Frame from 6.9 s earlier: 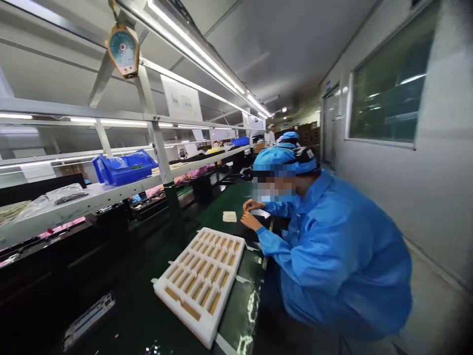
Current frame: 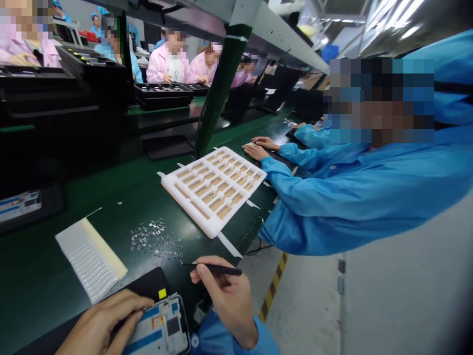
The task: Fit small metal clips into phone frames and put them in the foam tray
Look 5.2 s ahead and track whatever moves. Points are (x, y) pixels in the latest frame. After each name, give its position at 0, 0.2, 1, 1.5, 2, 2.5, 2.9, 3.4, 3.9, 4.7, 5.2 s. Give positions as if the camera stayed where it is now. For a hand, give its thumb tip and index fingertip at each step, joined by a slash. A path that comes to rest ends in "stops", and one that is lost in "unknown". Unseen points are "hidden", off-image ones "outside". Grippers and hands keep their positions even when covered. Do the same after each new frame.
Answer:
phone frame with blue strips: (154, 330) (149, 340) (145, 345) (148, 341) (146, 341) (149, 339) (150, 337) (151, 338) (149, 340) (148, 336) (148, 336)
black tweezers: (213, 268) (203, 294) (181, 298) (184, 305) (184, 311) (186, 306) (185, 300) (189, 307) (185, 314) (210, 289) (224, 294)
left hand: (142, 313)/(155, 302) (147, 310)/(162, 302) (148, 310)/(160, 306) (150, 308)/(159, 306) (150, 307)/(157, 306) (149, 308)/(158, 303) (150, 307)/(158, 305) (150, 306)/(155, 310) (144, 308)/(156, 295) (91, 217)/(85, 214) (99, 249)/(98, 242)
right hand: (197, 264)/(196, 263) (185, 292)/(182, 295) (164, 306)/(161, 309) (168, 309)/(162, 307) (166, 314)/(160, 308) (171, 308)/(163, 308) (170, 304)/(163, 304) (171, 308)/(164, 305) (170, 316)/(160, 312) (198, 285)/(190, 290) (208, 290)/(193, 294)

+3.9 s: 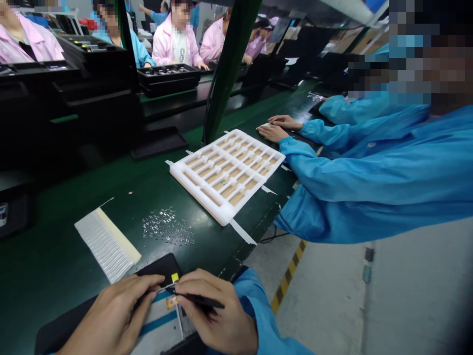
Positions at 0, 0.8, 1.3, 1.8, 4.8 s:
black tweezers: (197, 298) (221, 275) (236, 281) (200, 319) (227, 258)
left hand: (157, 291)/(167, 279) (103, 208)/(97, 205) (111, 237)/(110, 231) (145, 325)/(152, 302) unknown
right hand: (181, 299)/(172, 295) (209, 272)/(201, 276) (219, 277)/(203, 280) (184, 297)/(174, 304) (233, 247)/(209, 254)

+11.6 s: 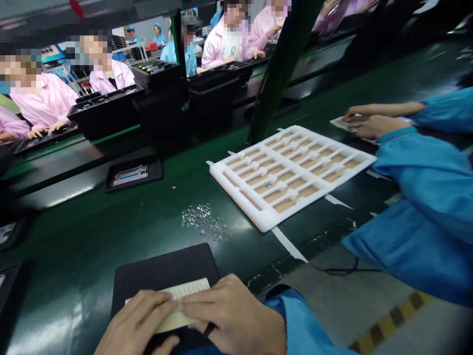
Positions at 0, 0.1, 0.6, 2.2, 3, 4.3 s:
black tweezers: (197, 299) (200, 299) (217, 297) hidden hidden (217, 290)
cream sheet of thin silver strips: (171, 306) (170, 301) (182, 302) (164, 319) (160, 324) (181, 309)
left hand: (177, 336)/(178, 306) (180, 324)/(184, 308) (177, 309)/(179, 305) unknown
right hand: (190, 323)/(187, 323) (195, 315)/(188, 321) (193, 311)/(190, 298) (180, 320)/(174, 315) (187, 319)/(177, 320) (204, 293)/(194, 300)

